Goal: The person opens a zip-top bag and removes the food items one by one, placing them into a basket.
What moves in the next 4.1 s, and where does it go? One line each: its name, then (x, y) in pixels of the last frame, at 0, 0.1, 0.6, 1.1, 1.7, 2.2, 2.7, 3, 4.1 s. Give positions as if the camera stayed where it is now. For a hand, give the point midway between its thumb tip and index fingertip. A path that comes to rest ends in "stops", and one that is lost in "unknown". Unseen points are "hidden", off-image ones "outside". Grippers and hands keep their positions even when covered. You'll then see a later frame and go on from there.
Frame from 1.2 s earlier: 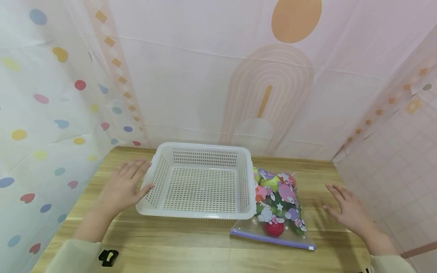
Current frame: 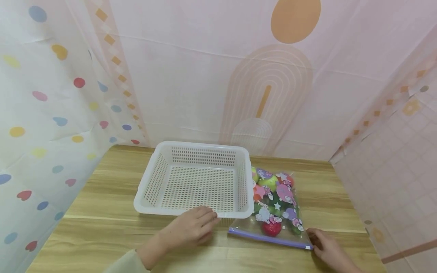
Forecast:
printed clear zip-top bag with purple zipper: (273, 207) (273, 207) (274, 206) (273, 206) (273, 202) (279, 199) (287, 201) (286, 203) (288, 206)
left hand: (207, 224) (212, 228) (230, 239) (253, 239) (277, 233) (283, 229) (290, 230) (301, 236) (306, 235)
right hand: (298, 238) (299, 239) (297, 245) (298, 240) (302, 229) (310, 225) (314, 231) (312, 233) (311, 238)

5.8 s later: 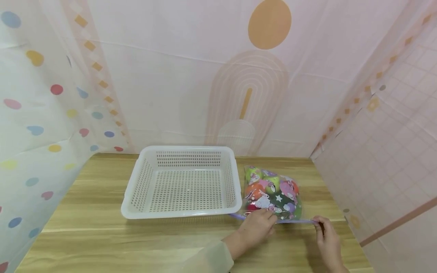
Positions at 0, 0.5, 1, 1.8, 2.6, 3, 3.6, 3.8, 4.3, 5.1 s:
printed clear zip-top bag with purple zipper: (272, 196) (276, 196) (279, 195) (282, 196) (280, 199) (280, 200) (280, 198) (280, 197) (279, 194) (279, 188)
left hand: (263, 222) (252, 216) (247, 211) (241, 210) (234, 213) (236, 215) (252, 228) (252, 225) (252, 213) (253, 201)
right hand: (304, 220) (312, 217) (316, 217) (319, 226) (294, 231) (290, 237) (293, 215) (292, 210) (289, 205) (284, 197)

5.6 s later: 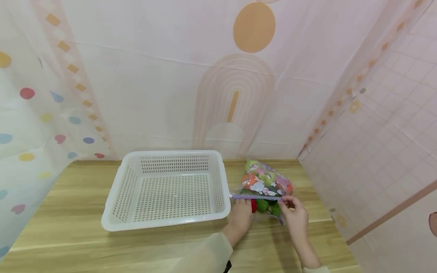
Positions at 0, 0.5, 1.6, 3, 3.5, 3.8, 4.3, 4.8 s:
red apple: (253, 206) (253, 207) (256, 216) (217, 197) (202, 198) (198, 204) (196, 207) (196, 207)
left hand: (239, 205) (240, 207) (248, 212) (212, 193) (195, 196) (191, 204) stops

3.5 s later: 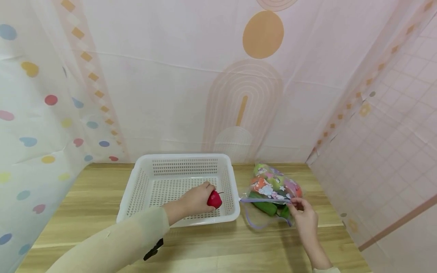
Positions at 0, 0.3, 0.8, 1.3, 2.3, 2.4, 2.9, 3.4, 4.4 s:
red apple: (214, 199) (210, 205) (207, 209) stops
left hand: (205, 199) (201, 206) (200, 208) (199, 208) (200, 202) (201, 201) (209, 202) (230, 208) (255, 219)

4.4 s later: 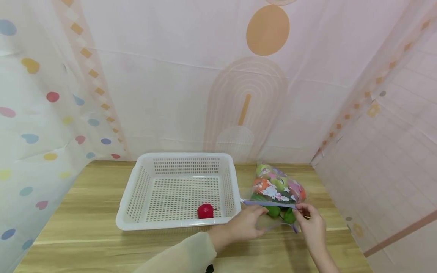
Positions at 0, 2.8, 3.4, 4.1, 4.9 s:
long green pepper: (267, 206) (272, 222) (274, 222) (273, 226) (261, 227)
left hand: (257, 220) (258, 223) (266, 223) (265, 229) (253, 231)

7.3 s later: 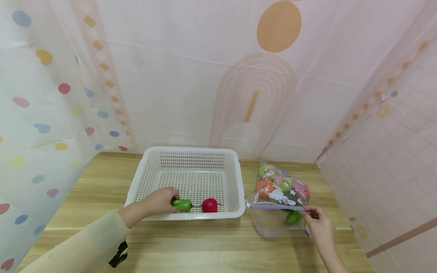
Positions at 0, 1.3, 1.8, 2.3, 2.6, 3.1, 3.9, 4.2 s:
left hand: (169, 206) (166, 208) (166, 208) (166, 208) (168, 205) (182, 195) (212, 204) (231, 210)

